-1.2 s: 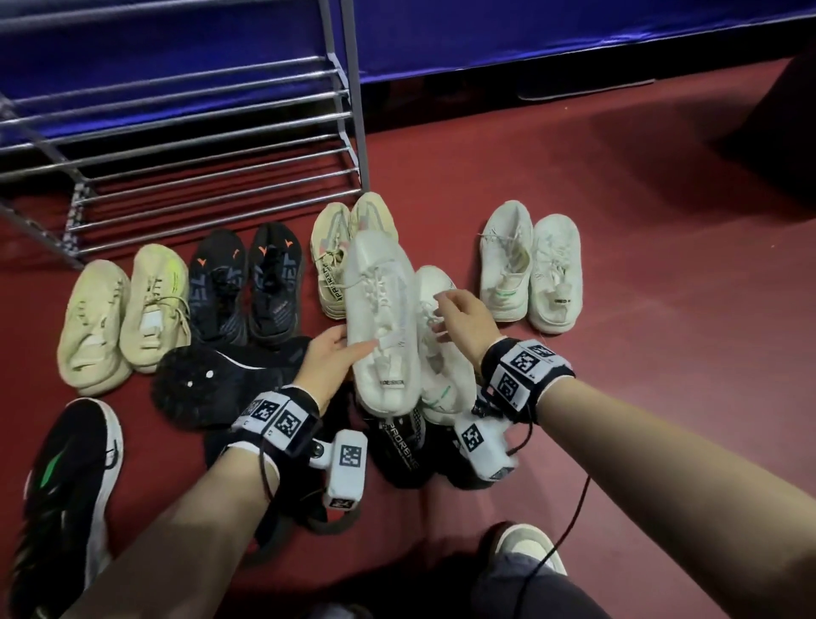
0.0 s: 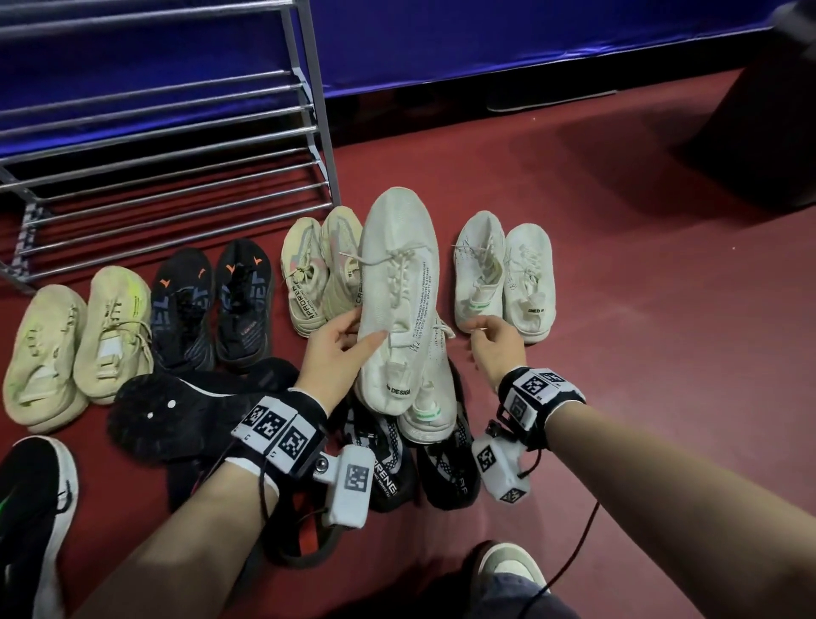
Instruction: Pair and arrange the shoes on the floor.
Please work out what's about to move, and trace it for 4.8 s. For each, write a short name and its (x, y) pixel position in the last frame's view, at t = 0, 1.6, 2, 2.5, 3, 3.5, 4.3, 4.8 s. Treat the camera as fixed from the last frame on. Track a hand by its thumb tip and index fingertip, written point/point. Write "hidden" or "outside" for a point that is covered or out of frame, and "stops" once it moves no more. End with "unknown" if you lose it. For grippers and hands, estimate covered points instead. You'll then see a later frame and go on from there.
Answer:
white sneaker with black lettering: (396, 300) (317, 319) (321, 327) (321, 308) (341, 300) (337, 305) (303, 311) (367, 296)
white sneaker with green accents: (431, 383) (453, 273) (412, 309) (403, 349) (403, 349) (403, 349) (405, 342) (537, 246)
white sneaker with black lettering: (529, 281) (529, 281) (529, 281) (529, 281) (528, 275) (548, 409) (550, 467) (550, 467)
left hand: (384, 334)/(377, 303) (308, 344)/(312, 329) (313, 347)/(316, 334) (314, 328)/(318, 316) (333, 319)/(336, 310) (331, 322)/(331, 311) (294, 329)/(296, 316) (359, 313)/(361, 301)
right hand: (478, 335)/(461, 330) (459, 324)/(471, 310) (438, 339)/(442, 343) (435, 336)/(443, 352) (521, 316)/(529, 306) (551, 438)/(558, 440) (424, 355)/(434, 364) (557, 270)/(556, 285)

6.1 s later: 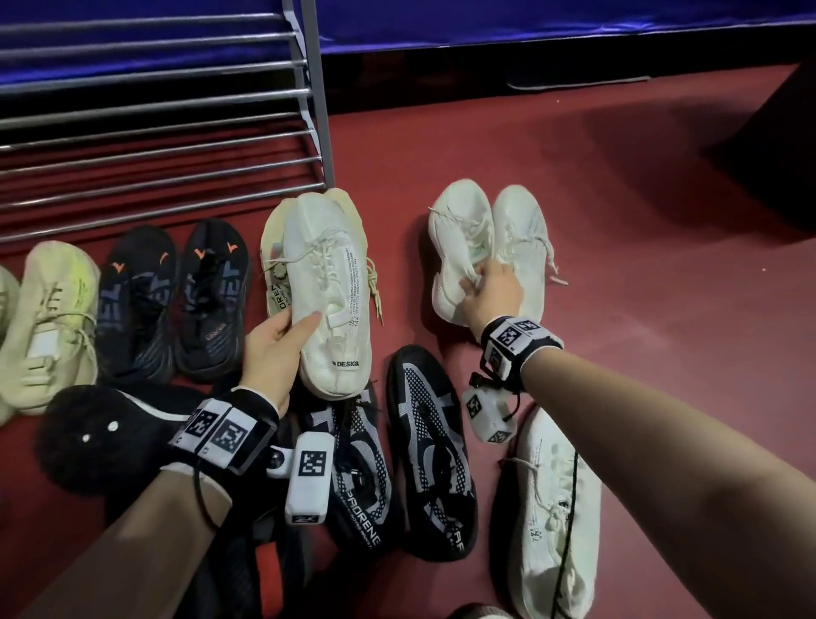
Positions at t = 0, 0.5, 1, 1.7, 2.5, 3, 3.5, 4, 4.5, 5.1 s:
white sneaker with black lettering: (326, 295) (316, 302) (396, 342) (440, 361) (528, 400) (592, 428) (592, 402) stops
white sneaker with green accents: (520, 249) (482, 255) stops
white sneaker with black lettering: (556, 510) (556, 510) (556, 510) (546, 495) (517, 405) stops
white sneaker with green accents: (460, 249) (429, 247) stops
black sneaker with green stripes: (134, 437) (134, 437) (134, 437) (134, 437) (134, 437) (134, 437) (134, 437) (164, 435) (92, 473) (100, 408)
left hand: (318, 316)/(321, 302) (306, 323)/(311, 310) (390, 372)/(385, 355) (443, 391)/(438, 369) (524, 423)/(523, 405) (478, 403)/(486, 395) (354, 387)/(350, 387) outside (48, 501)/(110, 484) (42, 475)/(42, 444)
right hand: (468, 279)/(480, 275) (439, 280)/(463, 260) (486, 331)/(489, 342) (559, 457)/(580, 466) (562, 389)/(554, 388) (632, 447)/(622, 451) (569, 376)/(561, 358) (185, 483)/(232, 407) (178, 532)/(149, 470) (183, 470)/(171, 455)

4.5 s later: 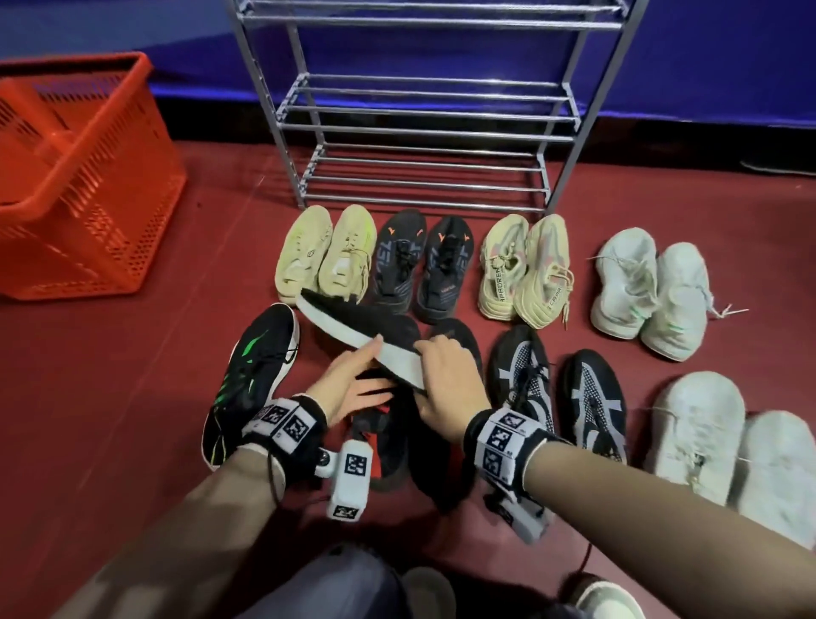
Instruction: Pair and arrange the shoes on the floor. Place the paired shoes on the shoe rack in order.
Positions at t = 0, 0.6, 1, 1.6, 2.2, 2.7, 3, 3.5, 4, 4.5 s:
black sneaker with green stripes: (376, 340) (405, 298) (556, 295) (445, 304) (333, 364) (322, 373) (321, 380) (318, 391) stops
black sneaker with green stripes: (250, 383) (250, 383) (250, 383) (250, 383) (261, 372) (259, 373) (261, 375) (252, 407) stops
left hand: (383, 333)/(386, 350) (383, 319)/(382, 304) (336, 375)/(340, 369) (303, 384)/(305, 377) (269, 413)/(249, 395) (263, 404)/(248, 389) (259, 404)/(245, 386) (301, 350)/(293, 339) (396, 330)/(396, 329) (358, 237)/(364, 242)
right hand: (416, 395)/(415, 348) (435, 356)/(429, 345) (513, 334)/(502, 332) (435, 349)/(424, 348) (314, 412)/(309, 407) (304, 405)/(308, 416) unknown

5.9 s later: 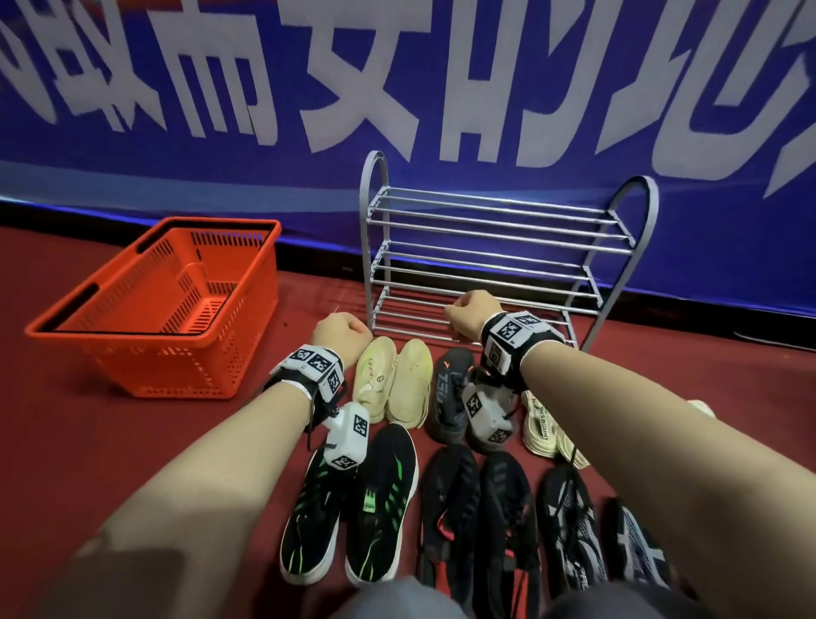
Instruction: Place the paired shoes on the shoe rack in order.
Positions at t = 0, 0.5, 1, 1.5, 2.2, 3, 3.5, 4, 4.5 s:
pair of pale yellow sneakers: (393, 382) (393, 382) (395, 378) (392, 382) (395, 322) (407, 194) (428, 185) (419, 194) (417, 203)
left hand: (365, 334)/(371, 338) (378, 362)/(374, 370) (411, 393)/(386, 393) (390, 393)/(380, 383) (389, 331)/(385, 328) (395, 196)/(388, 195) (419, 184)/(414, 183) (410, 190)/(409, 185) (415, 183)/(399, 186)
right hand: (443, 308)/(441, 324) (436, 332)/(434, 340) (436, 353)/(435, 360) (448, 356)/(448, 367) (455, 338)/(455, 344) (455, 245)/(449, 248) (460, 247)/(457, 246) (465, 257)/(463, 255) (462, 266)/(460, 264)

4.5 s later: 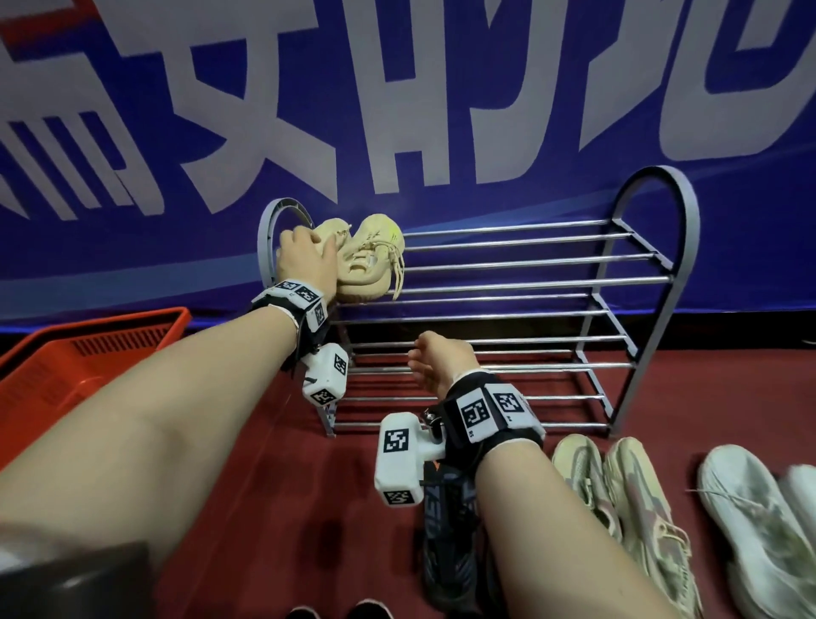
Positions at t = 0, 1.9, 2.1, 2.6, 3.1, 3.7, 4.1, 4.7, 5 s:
black sneaker with green stripes: (370, 610) outside outside outside (380, 342) (481, 208) (491, 215) (490, 236) (490, 236)
black sneaker with green stripes: hidden outside outside outside (298, 345) (419, 206) (440, 215) (435, 242) (426, 245)
left hand: (333, 236)/(315, 242) outside outside outside (311, 349)/(297, 363) (431, 201)/(425, 210) (454, 213)/(446, 221) (432, 209)/(422, 230) (348, 293)/(340, 302)
right hand: (422, 346)/(416, 347) (381, 504)/(368, 532) (381, 503)/(369, 527) (411, 482)/(406, 494) (476, 417)/(465, 432) (468, 403)/(459, 433) (468, 404)/(460, 434) (479, 407)/(473, 436) (485, 397)/(473, 429)

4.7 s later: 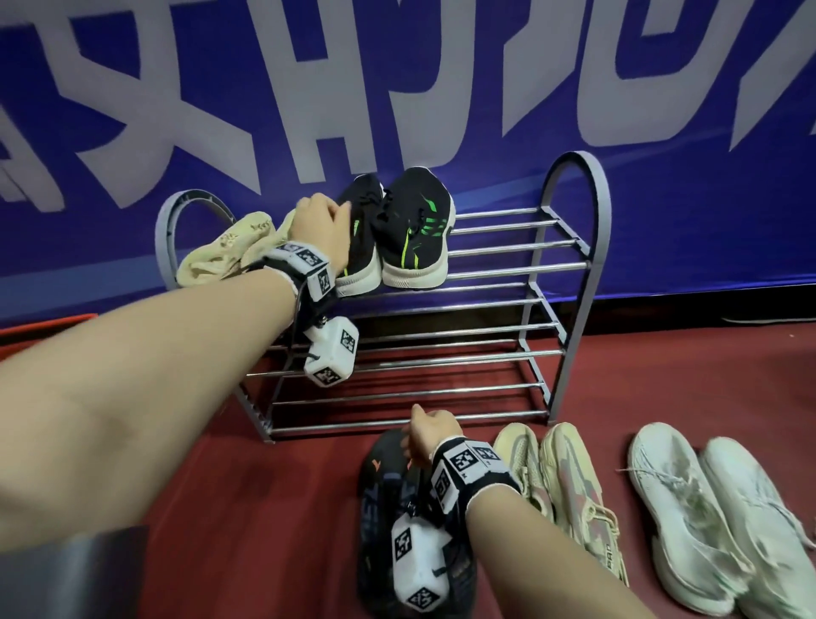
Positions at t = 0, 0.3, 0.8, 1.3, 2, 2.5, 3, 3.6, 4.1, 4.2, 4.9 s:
dark sneaker with blue lettering and orange marks: (385, 517) (385, 517) (385, 517) (385, 517) (385, 517) (390, 499) stops
left hand: (346, 199)/(339, 222) (254, 291)/(247, 302) (279, 492)/(267, 500) (322, 520)/(311, 536) (427, 525)/(398, 528) (431, 549)/(403, 551) (418, 544)/(406, 545) (406, 523)/(393, 517) (409, 529)/(397, 525) (427, 523)/(403, 523) (453, 572)/(416, 544)
right hand: (411, 404)/(404, 434) (409, 395)/(400, 428) (498, 441)/(505, 451) (541, 445)/(544, 443) (461, 436)/(462, 464) (470, 441)/(465, 465) (468, 446)/(466, 470) (459, 445)/(460, 465) (471, 445)/(471, 467) (467, 445)/(468, 466) (461, 457)/(464, 477)

